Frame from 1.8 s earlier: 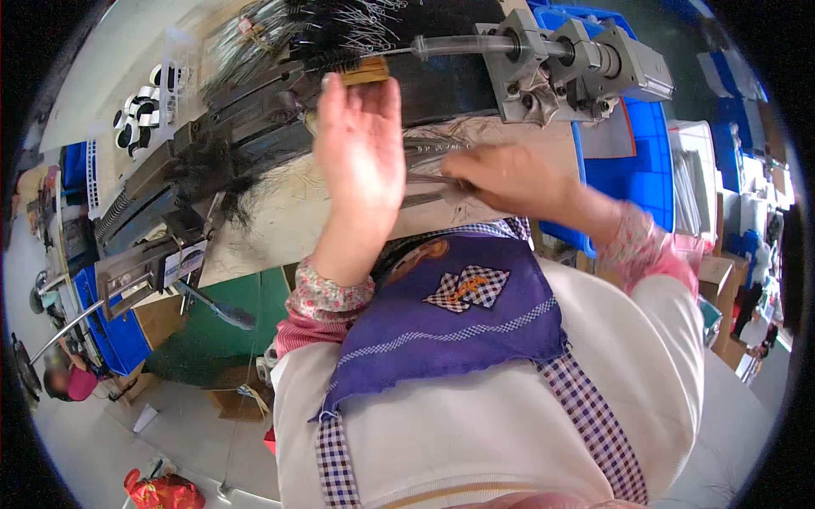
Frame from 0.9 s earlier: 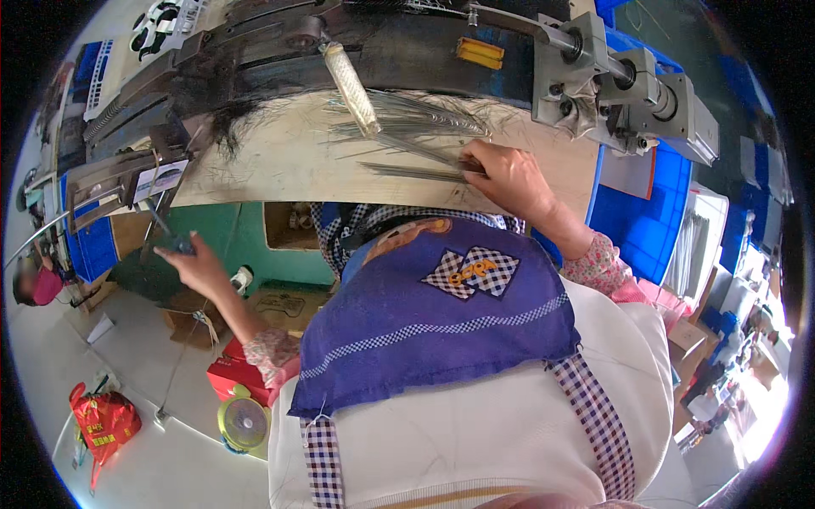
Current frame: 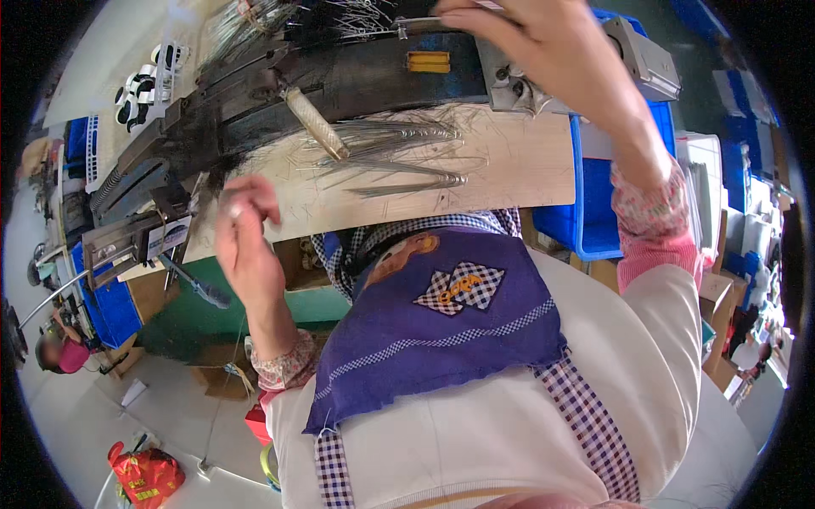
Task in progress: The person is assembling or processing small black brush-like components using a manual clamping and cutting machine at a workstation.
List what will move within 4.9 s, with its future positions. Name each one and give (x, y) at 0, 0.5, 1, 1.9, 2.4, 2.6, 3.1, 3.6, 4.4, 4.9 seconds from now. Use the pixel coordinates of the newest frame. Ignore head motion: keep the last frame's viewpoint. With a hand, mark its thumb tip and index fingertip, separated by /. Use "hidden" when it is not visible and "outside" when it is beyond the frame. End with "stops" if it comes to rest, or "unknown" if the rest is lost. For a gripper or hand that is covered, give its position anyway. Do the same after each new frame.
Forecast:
yellow bristle holder: (428, 61) (428, 61) (428, 61) hidden hidden hidden (477, 91) (330, 45) (337, 52) (323, 46)
small flat metal plate: (430, 107) (358, 73) outside (309, 50) (385, 44) (407, 45) (508, 73) (441, 43) (353, 19) (320, 8)
white-wrapped clamp lever: (315, 123) (218, 144) (219, 163) (211, 143) (283, 135) stops
black twisted-wire brush: (325, 41) (323, 54) outside hidden hidden hidden hidden hidden hidden hidden
looped wire brush stem: (289, 158) (134, 193) (379, 44) (268, 54) (268, 65) stops
tuft of black bristles: hidden hidden hidden hidden (207, 191) (205, 188) (400, 45) (316, 47) (316, 52) hidden
left hand: (255, 207)/(273, 181) (168, 184)/(164, 190) (415, 65)/(413, 79) (191, 116)/(232, 96) (196, 209)/(227, 199) (199, 200)/(216, 190) (413, 55)/(421, 82) (324, 56)/(344, 66) (322, 61)/(344, 71) (278, 56)/(354, 27)
right hand: (450, 11)/(461, 12) (389, 60)/(366, 46) outside (302, 66)/(300, 55) (432, 84)/(405, 58) (436, 55)/(422, 35) (479, 69)/(476, 60) (346, 15)/(325, 8) (348, 43)/(331, 39) (332, 27)/(320, 27)

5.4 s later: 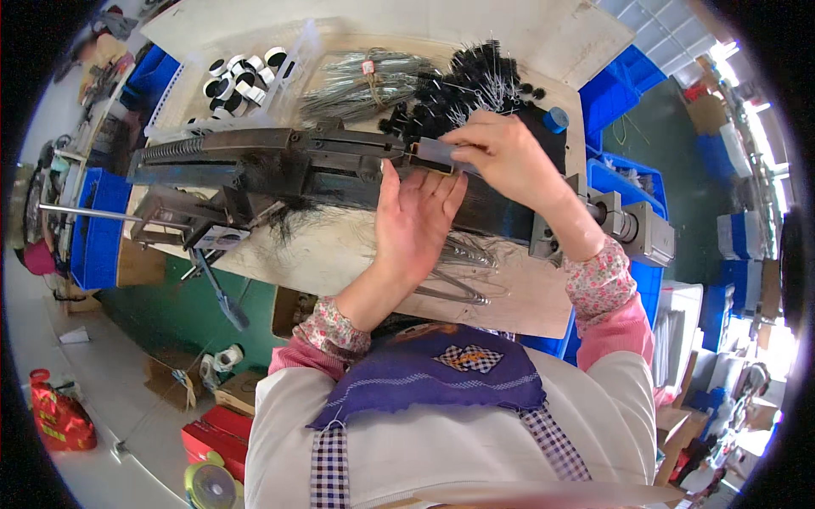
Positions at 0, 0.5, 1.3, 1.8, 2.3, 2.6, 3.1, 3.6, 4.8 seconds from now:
yellow bristle holder: (430, 158) (433, 156) (424, 165) (496, 198) (496, 198) (496, 198) (496, 198) (496, 198) hidden
small flat metal plate: (437, 151) (436, 147) (486, 257) (502, 302) (574, 259) (539, 258) (494, 176) hidden (424, 154)
white-wrapped clamp lever: (400, 219) (400, 219) (400, 219) (400, 219) (400, 219) (400, 219) (400, 219) (400, 219) (351, 190)
blue-handled cutter lever: (233, 313) (233, 313) (233, 313) (233, 313) (179, 310) (236, 313) stops
looped wire brush stem: (438, 173) (438, 173) (438, 173) (438, 173) (438, 173) (438, 173) (438, 173) (492, 155) hidden
looped wire brush stem: hidden hidden hidden hidden (529, 273) (471, 280) (430, 228) hidden (419, 149)
left hand: (380, 160)/(441, 153) (382, 145)/(448, 148) (384, 138)/(428, 149) (445, 245)/(459, 226) (192, 310)/(154, 307) (404, 291)/(373, 232) (450, 245)/(459, 255) (317, 263)/(326, 253) (329, 154)/(384, 170)
right hand: (459, 149)/(450, 142) (459, 149)/(452, 139) (457, 181)/(460, 170) (507, 310)/(507, 296) (547, 247)/(546, 242) (513, 249)/(512, 240) (513, 183)/(493, 163) (514, 159)/(504, 150) (427, 160)/(431, 153)

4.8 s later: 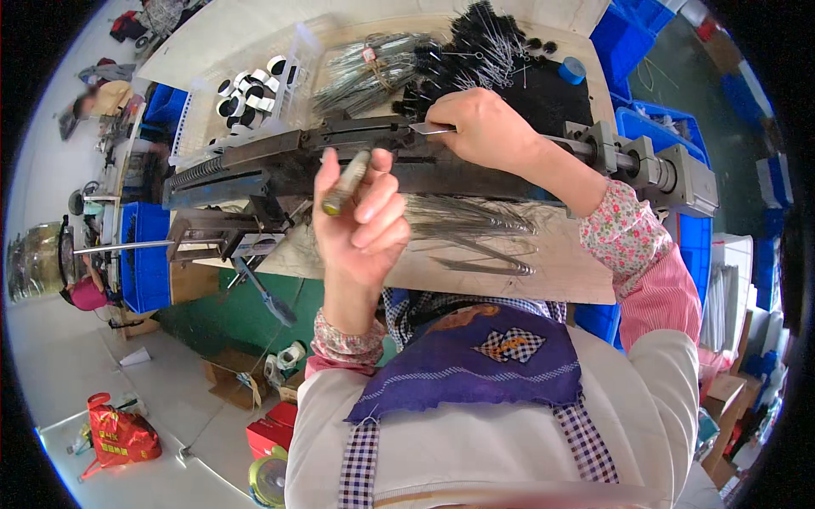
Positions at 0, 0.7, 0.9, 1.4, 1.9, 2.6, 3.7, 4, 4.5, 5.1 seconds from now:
yellow bristle holder: hidden (517, 149) (507, 206) (566, 190) (458, 128) (438, 133) (425, 123) (437, 142) (499, 172) (499, 172)
small flat metal plate: (430, 129) (512, 135) (506, 129) (487, 111) (461, 90) (437, 117) hidden hidden (539, 245) (622, 209)
white-wrapped clamp lever: (346, 182) (418, 199) stops
looped wire brush stem: (410, 126) (440, 146) stops
tuft of black bristles: hidden (301, 208) (299, 220) (453, 125) (441, 120) hidden hidden hidden hidden hidden
left hand: (329, 150)/(380, 154) (291, 215)/(310, 214) (301, 224)/(313, 224) (462, 133)/(473, 149) (446, 133)/(465, 148) (385, 143)/(454, 125) (367, 138)/(428, 139) (398, 136)/(433, 135) (402, 280)/(397, 237) (317, 269)/(271, 258)
right hand: (434, 133)/(438, 126) (533, 144)/(529, 132) (522, 189)/(525, 187) (581, 181)/(574, 170) (461, 117)/(449, 114) (467, 128)/(442, 112) (460, 142)/(458, 129) (483, 183)/(484, 165) (531, 250)/(542, 238) (596, 201)/(600, 195)

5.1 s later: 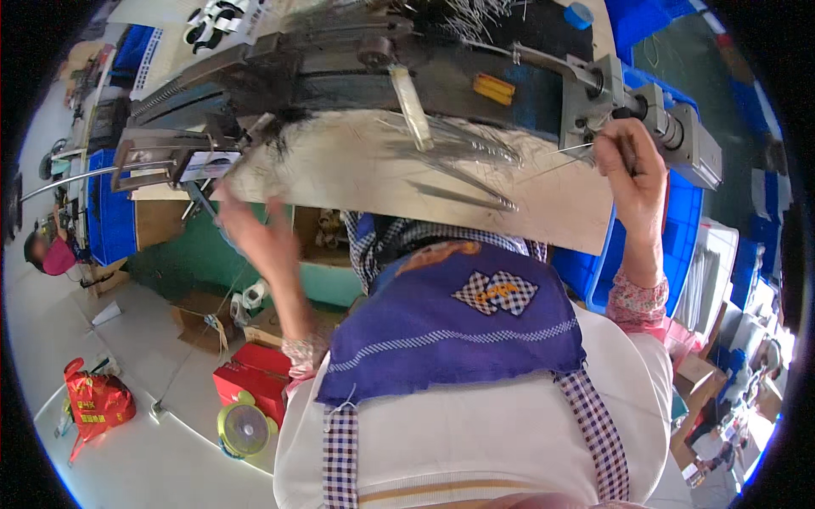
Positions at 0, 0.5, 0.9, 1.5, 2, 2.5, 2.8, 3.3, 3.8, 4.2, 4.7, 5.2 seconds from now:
yellow bristle holder: (494, 89) (494, 89) (494, 89) (494, 89) (494, 89) (494, 89) (503, 111) (514, 143) (545, 62) (442, 40) (426, 38) (419, 43)
small flat metal plate: (627, 153) (516, 48) (465, 69) (478, 59) (407, 28) (404, 41) (455, 104) (457, 70) (459, 39) (460, 17) outside (415, 31)
white-wrapped clamp lever: (411, 108) (411, 108) (293, 84) (281, 112) (281, 112) (383, 99) stops
looped wire brush stem: (465, 43) (465, 43) (440, 43) hidden hidden hidden hidden hidden hidden hidden hidden hidden
looped wire brush stem: (560, 159) (385, 108) (202, 78) (467, 55) (386, 21) (380, 30) (472, 39) stops
tuft of black bristles: hidden hidden hidden hidden hidden hidden (255, 133) (284, 111) (424, 37) (431, 32) hidden hidden
left hand: (274, 192)/(225, 181) (407, 126)/(424, 136) (237, 102)/(241, 97) (482, 71)/(469, 70) (337, 97)/(376, 100) (426, 104)/(418, 96) (306, 122)/(330, 142) (291, 109)/(313, 115) (435, 41)/(452, 58) (433, 41)/(453, 62) (363, 30)/(447, 20) (359, 40)/(436, 29)
right hand: (598, 139)/(603, 134) (525, 56)/(519, 43) (497, 78)/(486, 64) (494, 81)/(495, 61) (395, 35)/(396, 21) (400, 46)/(401, 33) (466, 96)/(448, 81) (512, 121)/(528, 115) (565, 60)/(561, 41) (455, 35)/(437, 28) (492, 4)/outside (449, 30)/(433, 24)

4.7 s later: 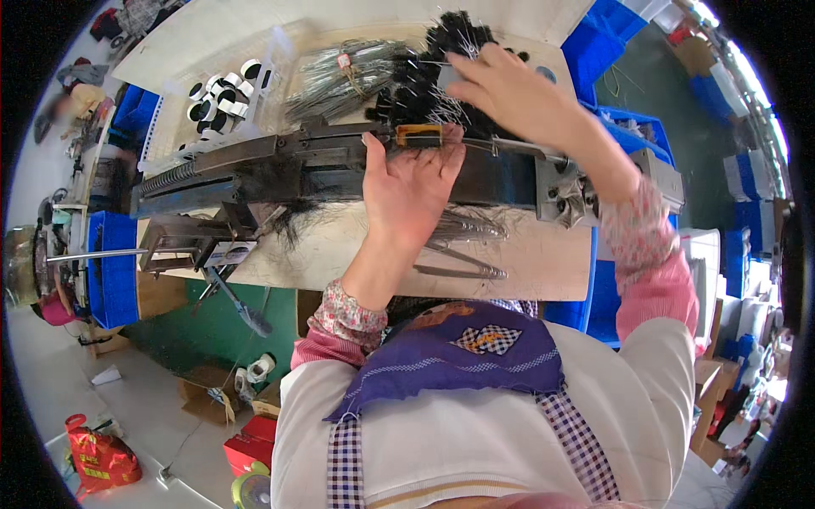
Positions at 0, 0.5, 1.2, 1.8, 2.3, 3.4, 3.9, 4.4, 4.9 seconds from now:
yellow bristle holder: (419, 135) (414, 142) (417, 136) (427, 146) (475, 178) stops
small flat metal plate: (450, 79) (409, 129) (432, 89) (501, 174) (534, 226) (458, 236) (473, 138) (457, 158) (479, 50)
white-wrapped clamp lever: (387, 201) (387, 201) (387, 201) (387, 201) (387, 201) (387, 201) (408, 198) (383, 174) (307, 198)
looped wire brush stem: (469, 141) (469, 141) (469, 141) (469, 141) (469, 141) (469, 141) (450, 141) (434, 136) (457, 44)
looped wire brush stem: hidden hidden hidden hidden (494, 225) (442, 238) (398, 213) (344, 183) (491, 184)
left hand: (366, 130)/(434, 116) (364, 141)/(426, 125) (356, 143)/(417, 137) (395, 136)/(422, 138) (320, 282)/(296, 255) (426, 257)/(431, 264) (397, 219)/(409, 221) (370, 205)/(369, 224) (465, 205)/(464, 204)
right hand: (471, 97)/(448, 77) (437, 127)/(424, 121) (450, 112)/(444, 92) (463, 202)/(458, 182) (519, 228)/(517, 217) (463, 234)/(460, 214) (479, 140)/(478, 133) (471, 162)/(468, 152) (479, 61)/(481, 52)

